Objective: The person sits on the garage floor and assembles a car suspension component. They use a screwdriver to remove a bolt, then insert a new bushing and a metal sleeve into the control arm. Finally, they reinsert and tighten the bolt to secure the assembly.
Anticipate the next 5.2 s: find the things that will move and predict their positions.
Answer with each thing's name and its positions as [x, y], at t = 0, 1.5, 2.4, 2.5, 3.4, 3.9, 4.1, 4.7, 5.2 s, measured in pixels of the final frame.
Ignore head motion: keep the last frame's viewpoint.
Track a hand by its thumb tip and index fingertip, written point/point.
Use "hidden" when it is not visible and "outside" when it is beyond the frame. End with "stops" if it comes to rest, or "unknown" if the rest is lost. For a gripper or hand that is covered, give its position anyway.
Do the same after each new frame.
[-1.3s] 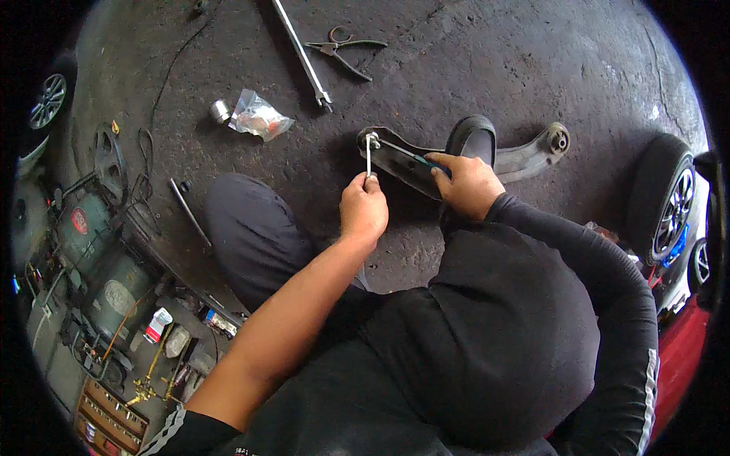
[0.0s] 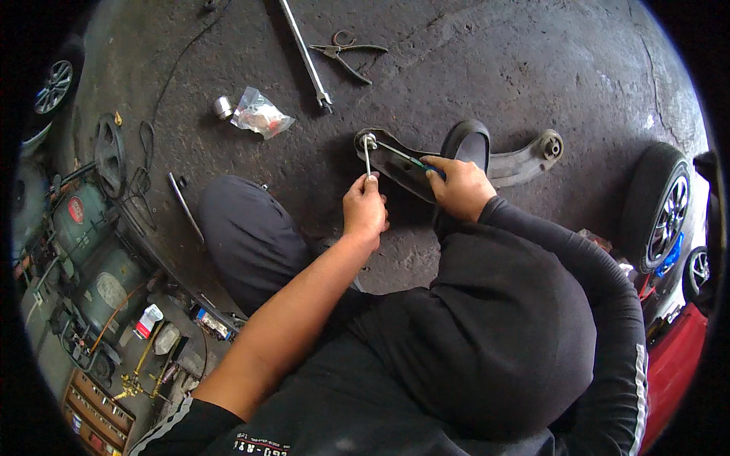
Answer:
dark red-handled screwdriver: [368, 171] [329, 158] [343, 122] [341, 130] [357, 165] [354, 191] [366, 191] [403, 176] [393, 157]
left hand: [372, 177]/[380, 176] [331, 176]/[326, 166] [340, 89]/[339, 87] [348, 97]/[340, 112] [384, 168]/[364, 171] [372, 206]/[357, 203] [384, 200]/[370, 197] [415, 181]/[421, 152] [424, 184]/[430, 167]
right hand: [431, 173]/[427, 160] [428, 165]/[423, 154] [425, 171]/[421, 158] [425, 172]/[422, 159] [424, 171]/[423, 160] [422, 173]/[421, 166] [417, 170]/[416, 156] [419, 150]/[422, 130] [416, 146]/[421, 121]

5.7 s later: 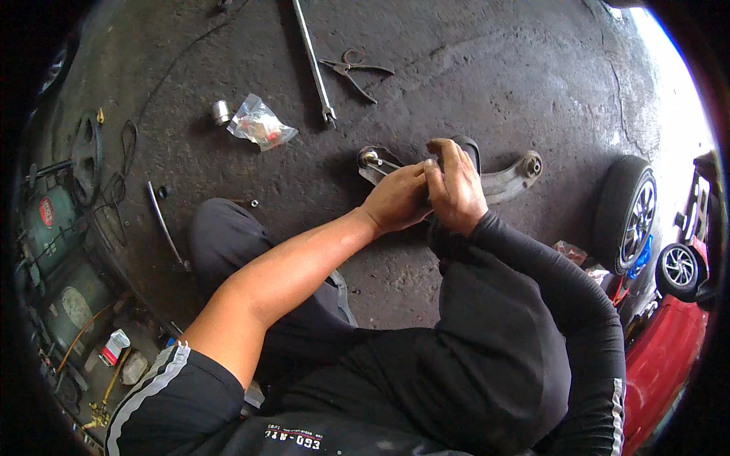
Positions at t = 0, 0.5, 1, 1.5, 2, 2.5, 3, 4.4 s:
dark red-handled screwdriver: [396, 179] [398, 179] [390, 194] [382, 213] [388, 197] [386, 204] [383, 203] [389, 193]
left hand: [436, 202]/[440, 185] [429, 198]/[434, 183] [408, 204]/[398, 191] [395, 226]/[391, 222] [402, 206]/[398, 201] [399, 210]/[394, 207] [396, 210]/[389, 206] [399, 207]/[397, 199]
right hand: [432, 164]/[436, 144] [429, 162]/[431, 142] [430, 176]/[428, 175] [430, 181]/[423, 172] [427, 180]/[421, 175] stops

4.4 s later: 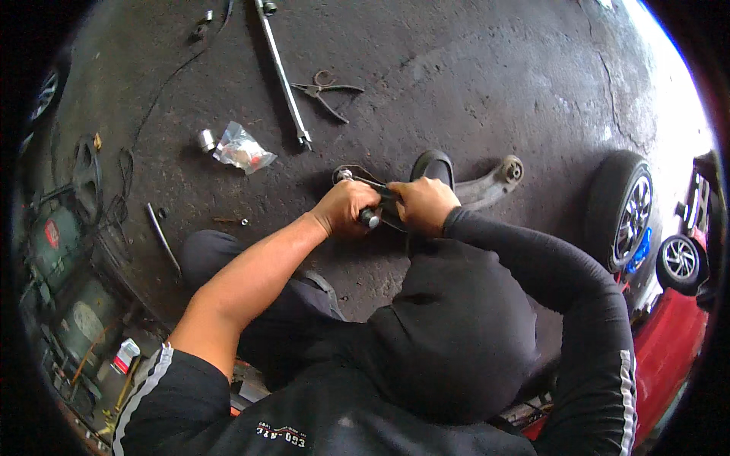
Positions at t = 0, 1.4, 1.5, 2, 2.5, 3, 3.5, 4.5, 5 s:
blue-handled screwdriver: [384, 188] [383, 185] [383, 184] [383, 182] [383, 181] [382, 181] [382, 180] [371, 181] [360, 185]
dark red-handled screwdriver: [364, 210] [323, 212] [322, 211] [306, 207] [317, 201] [316, 201] [318, 200] [329, 192] [324, 191]
left hand: [374, 222]/[371, 215] [314, 224]/[319, 207] [316, 222]/[322, 210] [309, 220]/[306, 205] [317, 202]/[315, 195] [316, 202]/[314, 194] [318, 201]/[317, 194] [325, 201]/[328, 207] [324, 195]/[322, 200]
right hand: [397, 201]/[395, 194] [398, 195]/[391, 189] [398, 195]/[391, 190] [396, 192]/[389, 186] [396, 190]/[389, 185] [396, 188]/[390, 183] [396, 188]/[390, 183] [382, 194]/[382, 194] [364, 200]/[367, 199]

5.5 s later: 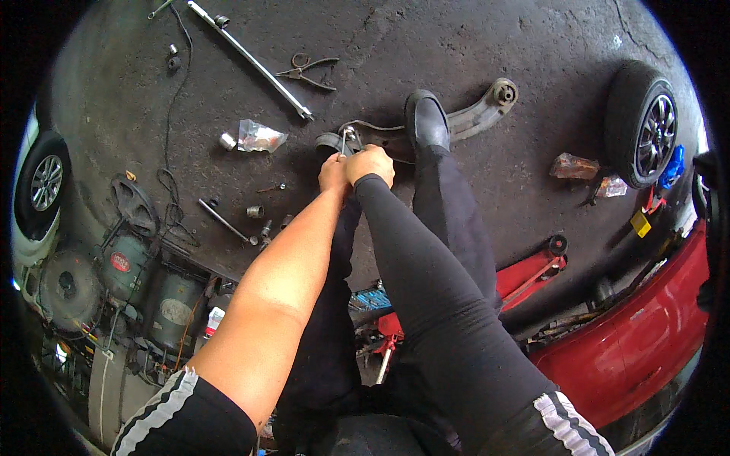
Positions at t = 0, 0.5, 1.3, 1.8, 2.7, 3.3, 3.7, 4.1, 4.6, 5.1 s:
dark red-handled screwdriver: [341, 152] [340, 152] [339, 149] [332, 143] [331, 145] [333, 143] [336, 144] [340, 142] [327, 138] [329, 140]
left hand: [341, 154]/[341, 154] [341, 156]/[337, 153] [342, 154]/[339, 152] [332, 149]/[330, 149] [330, 152]/[327, 148] [334, 148]/[331, 146] [338, 148]/[335, 148] [340, 146]/[338, 148] [328, 144]/[323, 142] [328, 146]/[323, 147]
right hand: [345, 156]/[364, 155] [359, 158]/[362, 154] [353, 155]/[364, 154] [359, 156]/[363, 154] [367, 161]/[369, 157] stops

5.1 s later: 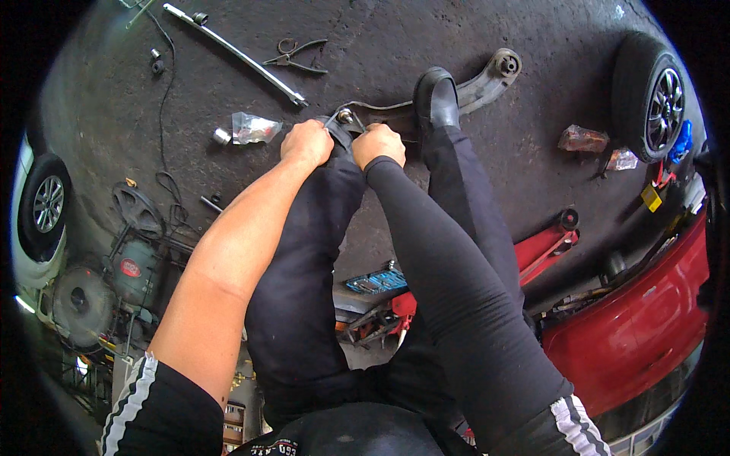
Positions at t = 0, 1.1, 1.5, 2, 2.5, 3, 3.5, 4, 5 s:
blue-handled screwdriver: [363, 128] [365, 126] [373, 127] [381, 124] [378, 143] [361, 166] stops
dark red-handled screwdriver: [325, 125] [332, 126] [319, 137] [320, 137] [323, 167] [337, 173] [316, 170] [263, 198] [263, 198]
metal suspension control arm: [460, 103] [460, 103] [460, 103] [460, 103] [460, 103] [460, 103] [436, 94] [431, 109] [423, 127]
left hand: [325, 132]/[320, 133] [334, 132]/[330, 132] [323, 137]/[321, 136] [321, 135]/[315, 139] [305, 139]/[301, 130] [291, 146]/[288, 134] [277, 144]/[280, 126] [246, 146]/[241, 133] [260, 123]/[252, 117]
right hand: [366, 139]/[368, 135] [370, 135]/[370, 131] [380, 132]/[380, 128] [388, 130]/[391, 123] [393, 162]/[389, 147] [382, 158]/[381, 140] [389, 123]/[383, 95] [371, 132]/[359, 108] [384, 156]/[379, 134]

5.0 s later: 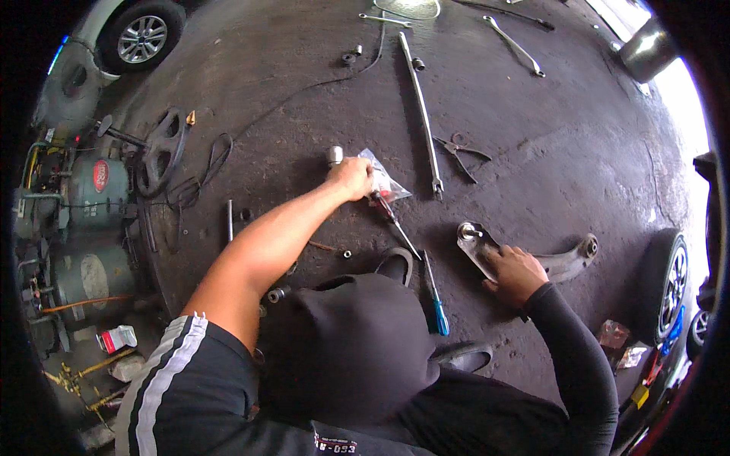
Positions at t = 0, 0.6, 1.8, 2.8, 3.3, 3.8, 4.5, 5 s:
clear plastic parts bag: [382, 182] [428, 174] [406, 214] [387, 227] stops
small yellow grease packet: hidden hidden [365, 161] [399, 210] [391, 234] [364, 241] [429, 223] [498, 225]
small black rubber boot: [246, 213] [246, 213] [246, 213] [246, 213] [246, 213] [246, 213] [255, 202] [261, 194]
left hand: [373, 182]/[367, 173] [405, 167]/[405, 173] [349, 158]/[359, 158] [396, 198]/[395, 188] [392, 215]/[385, 229] [358, 239]/[352, 241] [279, 222]/[266, 209] [266, 197]/[258, 187]
right hand: [487, 283]/[492, 259] [434, 191]/[423, 188] [428, 217]/[419, 219] [407, 208]/[407, 199] [400, 236]/[405, 230] [364, 248]/[365, 243] [422, 225]/[422, 215] [499, 229]/[503, 218]

